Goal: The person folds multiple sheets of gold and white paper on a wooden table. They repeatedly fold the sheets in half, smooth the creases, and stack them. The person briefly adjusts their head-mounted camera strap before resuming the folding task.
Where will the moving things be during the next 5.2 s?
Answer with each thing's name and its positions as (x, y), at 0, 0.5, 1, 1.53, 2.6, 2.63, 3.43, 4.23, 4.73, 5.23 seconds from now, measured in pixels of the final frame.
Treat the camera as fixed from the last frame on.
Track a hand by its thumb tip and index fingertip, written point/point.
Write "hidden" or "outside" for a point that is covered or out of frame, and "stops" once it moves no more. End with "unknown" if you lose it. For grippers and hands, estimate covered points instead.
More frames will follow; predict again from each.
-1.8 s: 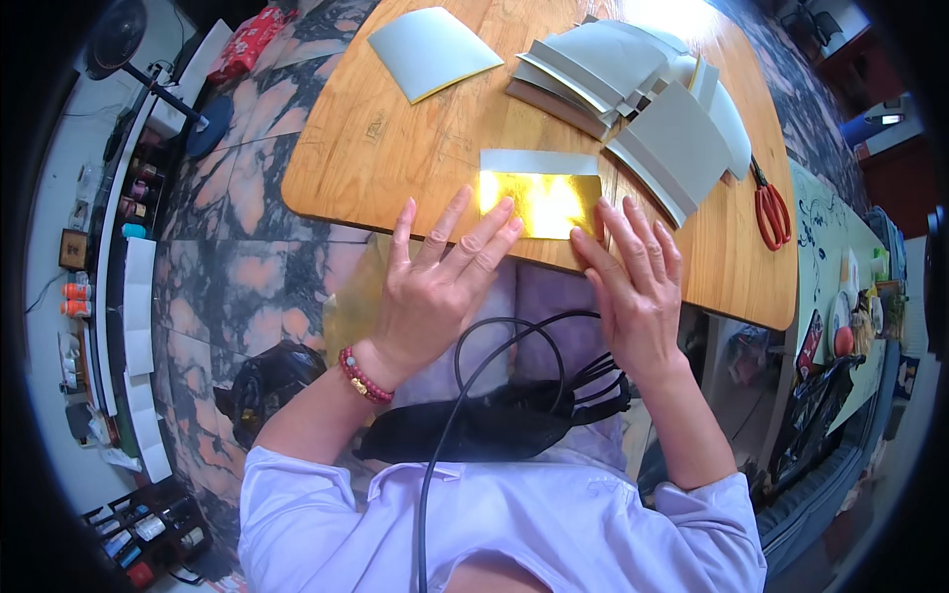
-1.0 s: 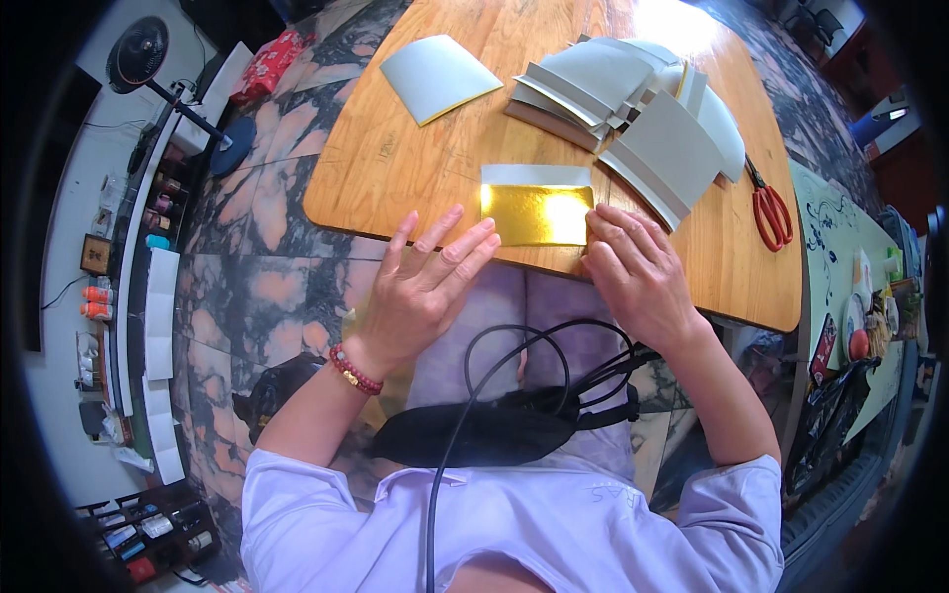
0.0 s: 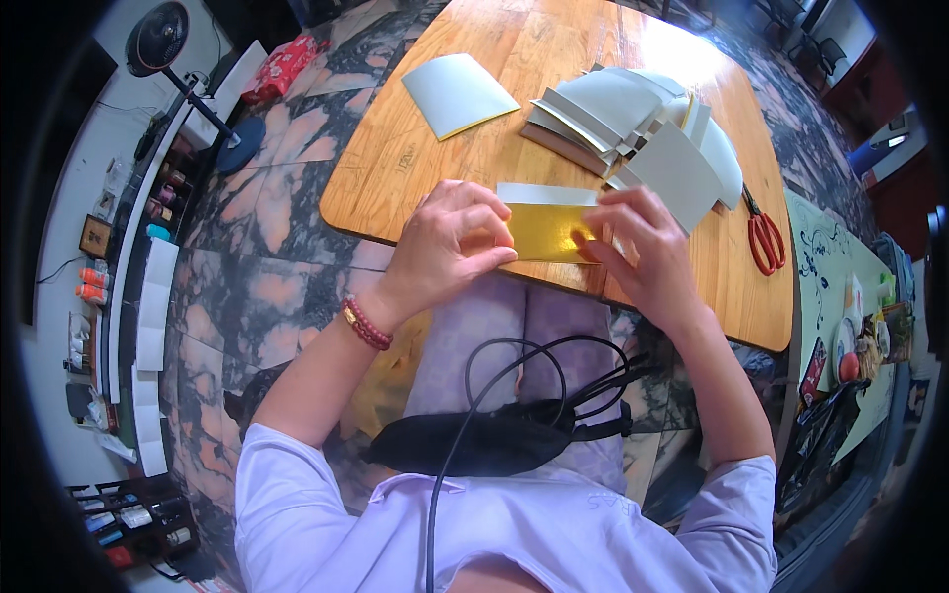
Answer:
left hand: (508, 257)/(503, 237) (512, 256)/(516, 192) (508, 246)/(521, 194) (505, 237)/(495, 219) (484, 254)/(506, 241) (484, 255)/(506, 241) (539, 306)/(543, 234) (507, 288)/(516, 233) (521, 297)/(535, 241) (511, 285)/(523, 254)
right hand: (596, 240)/(594, 212) (577, 235)/(583, 207) (586, 238)/(595, 224) (594, 243)/(603, 231) (606, 280)/(592, 252) (607, 281)/(592, 252) (615, 286)/(594, 252) (561, 300)/(574, 242) (558, 293)/(567, 245) (569, 295)/(579, 253)

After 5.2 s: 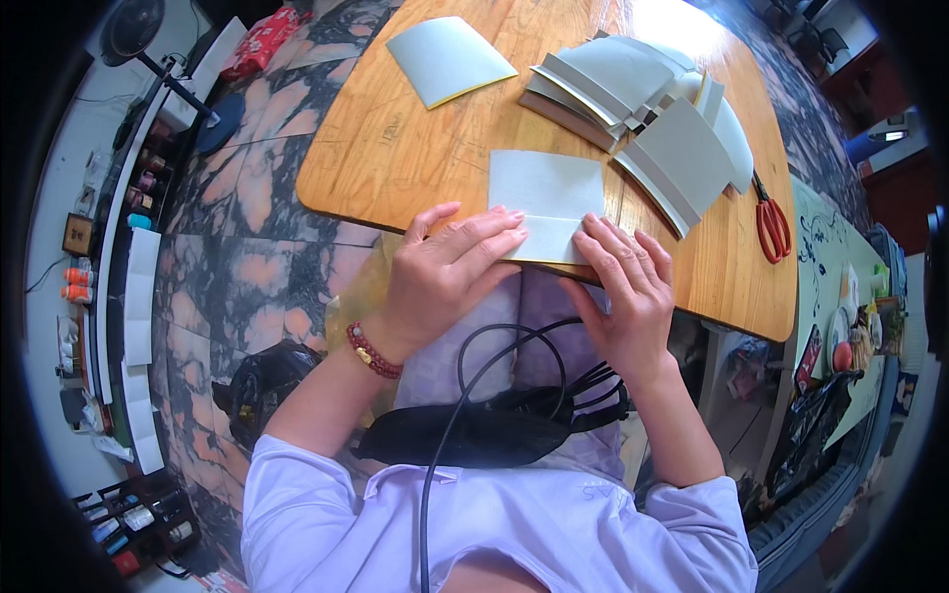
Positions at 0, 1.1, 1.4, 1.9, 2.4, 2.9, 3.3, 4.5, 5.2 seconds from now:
left hand: (508, 268)/(522, 235) (508, 214)/(482, 213) (505, 215)/(482, 210) (505, 216)/(482, 213) (506, 215)/(481, 213) (527, 253)/(568, 223) (546, 287)/(564, 230) (487, 274)/(500, 223) (466, 258)/(462, 201)
right hand: (570, 278)/(583, 234) (580, 229)/(610, 235) (579, 229)/(610, 232) (579, 230)/(611, 233) (577, 228)/(611, 236) (583, 225)/(612, 194) (573, 272)/(566, 223) (565, 280)/(583, 228) (563, 279)/(580, 230)

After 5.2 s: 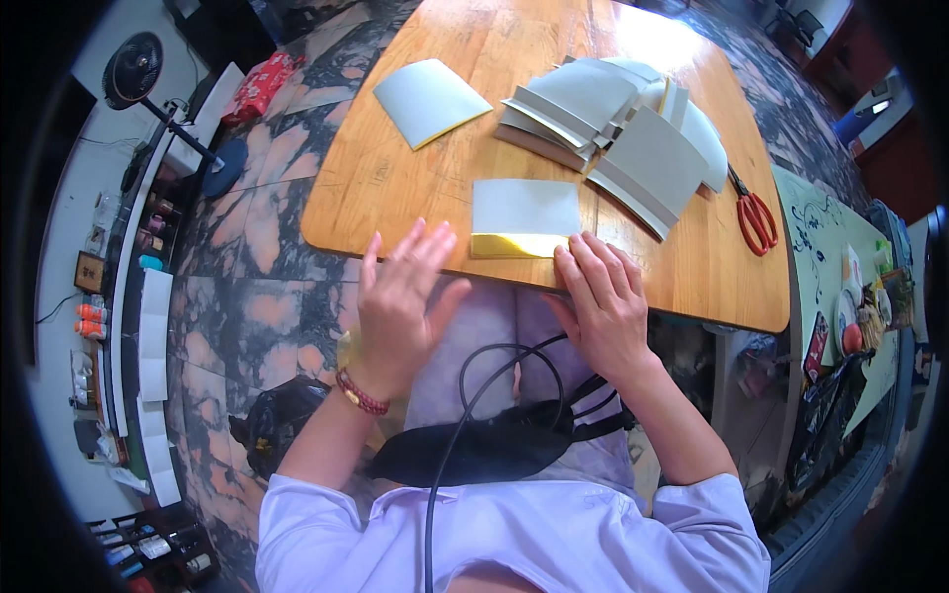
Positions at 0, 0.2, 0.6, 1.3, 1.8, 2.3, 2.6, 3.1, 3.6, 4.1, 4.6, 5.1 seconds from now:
gold and white paper sheet: (525, 218) (528, 229) (600, 272) (719, 205) stops
gold and white paper sheet: (430, 101) (430, 101) (434, 101) (435, 164) (490, 245) (496, 251) (489, 226) stops
left hand: (458, 283)/(449, 230) (446, 192)/(422, 133) (468, 131)/(428, 90) (464, 212)/(433, 149) (523, 318)/(508, 229) (511, 307)/(511, 245) (477, 243)/(463, 239) (465, 224)/(459, 216) (463, 223)/(464, 210) (461, 220)/(462, 211) (477, 239)/(491, 218) (534, 313)/(519, 229)
right hand: (551, 295)/(561, 247) (553, 295)/(564, 258) (635, 303)/(637, 299) (592, 258)/(605, 223) (561, 303)/(545, 271) (566, 296)/(558, 276) (552, 235)/(566, 210) (539, 231)/(546, 222) stops

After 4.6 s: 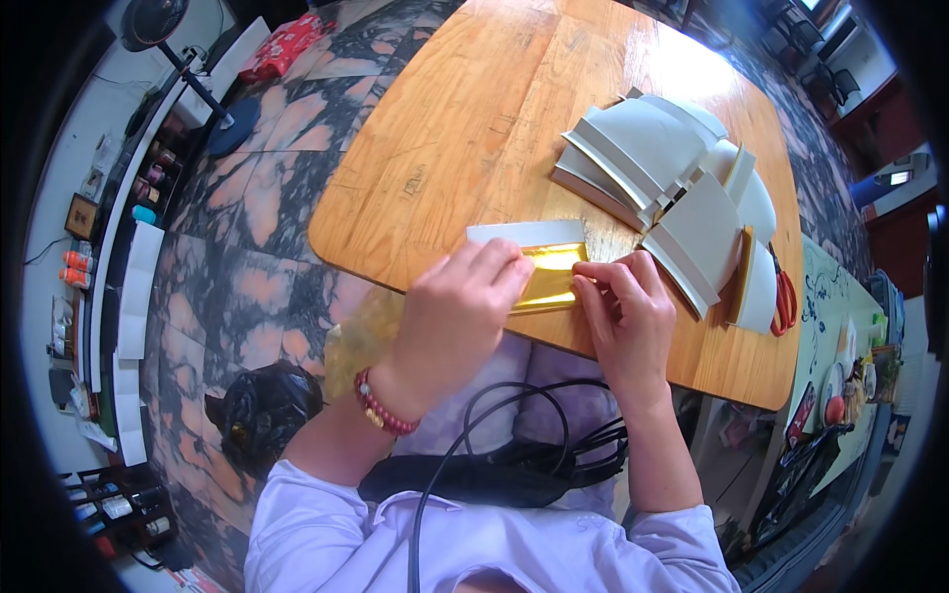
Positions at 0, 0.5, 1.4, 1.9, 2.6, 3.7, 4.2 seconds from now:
left hand: (510, 282)/(531, 263) (553, 364)/(559, 280) (538, 354)/(554, 281) (523, 334)/(551, 278) (459, 329)/(500, 295) (478, 312)/(481, 295) (503, 289)/(506, 249)
right hand: (577, 280)/(586, 274) (582, 279)/(588, 268) (580, 289)/(584, 259) (537, 351)/(553, 287) (588, 337)/(589, 301) (594, 242)/(606, 204) (571, 267)/(579, 238)

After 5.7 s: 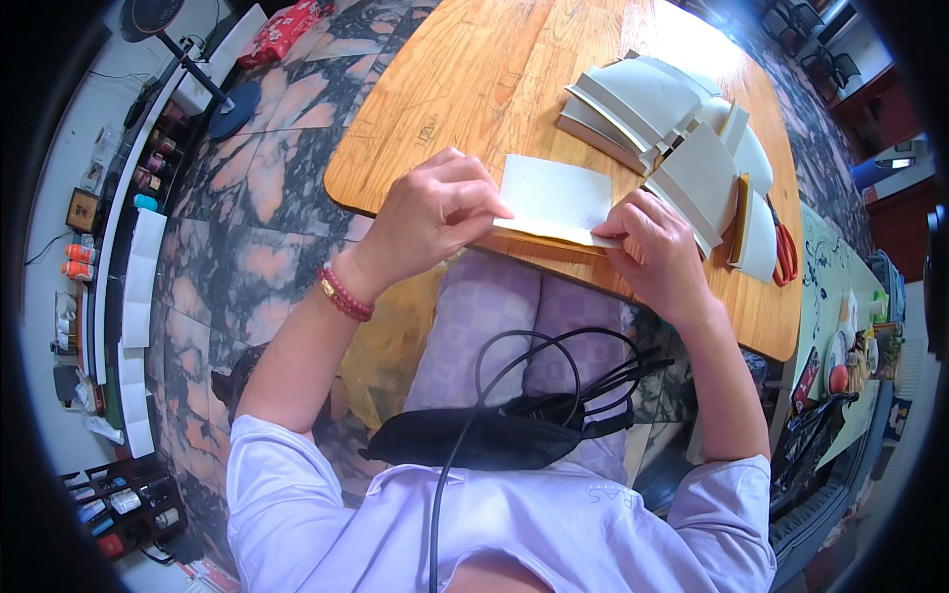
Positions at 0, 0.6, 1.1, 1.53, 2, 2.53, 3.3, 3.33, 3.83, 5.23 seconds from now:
left hand: (493, 220)/(503, 215) (486, 235)/(506, 224) (561, 289)/(569, 219) (525, 289)/(534, 220) (504, 278)/(507, 214) (509, 277)/(514, 212) (501, 262)/(523, 231) (502, 261)/(522, 231) (510, 236)/(495, 229) (510, 226)/(486, 230)
right hand: (610, 244)/(614, 235) (609, 275)/(596, 241) (618, 282)/(600, 245) (618, 281)/(601, 246) (512, 276)/(517, 210) (569, 285)/(587, 229) (566, 284)/(577, 239) (567, 283)/(578, 238) (584, 258)/(595, 253) (581, 251)/(615, 257)

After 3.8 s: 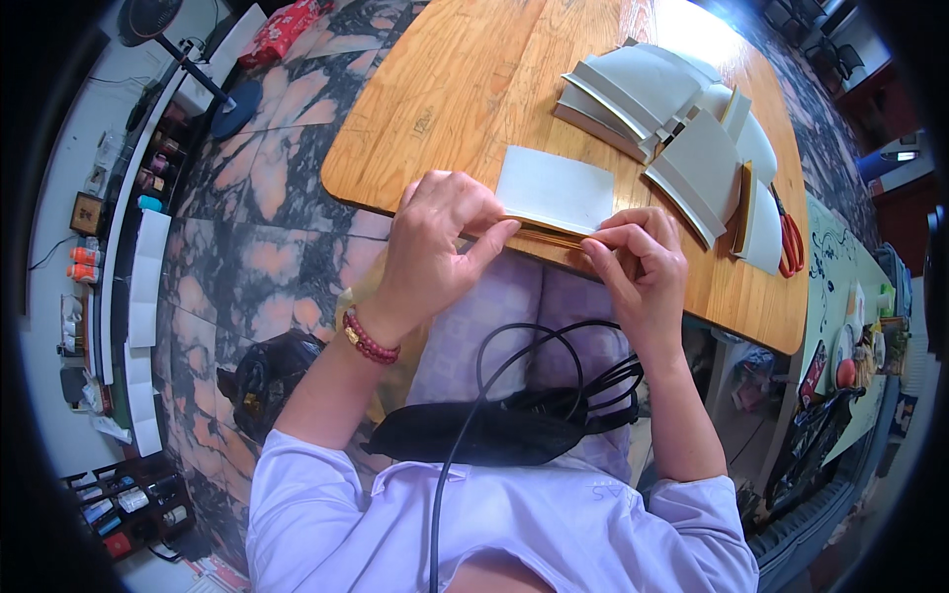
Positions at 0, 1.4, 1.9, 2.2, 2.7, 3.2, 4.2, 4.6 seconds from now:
left hand: (508, 226)/(492, 219) (508, 216)/(483, 220) (503, 210)/(483, 205) (515, 218)/(524, 197) (530, 276)/(550, 227) (520, 278)/(539, 234) (461, 252)/(481, 216) (462, 255)/(474, 206)
right hand: (584, 248)/(595, 242) (581, 241)/(617, 246) (582, 244)/(614, 241) (592, 242)/(608, 207) (566, 276)/(567, 229) (552, 283)/(560, 233) (571, 278)/(577, 229) (566, 266)/(573, 226)

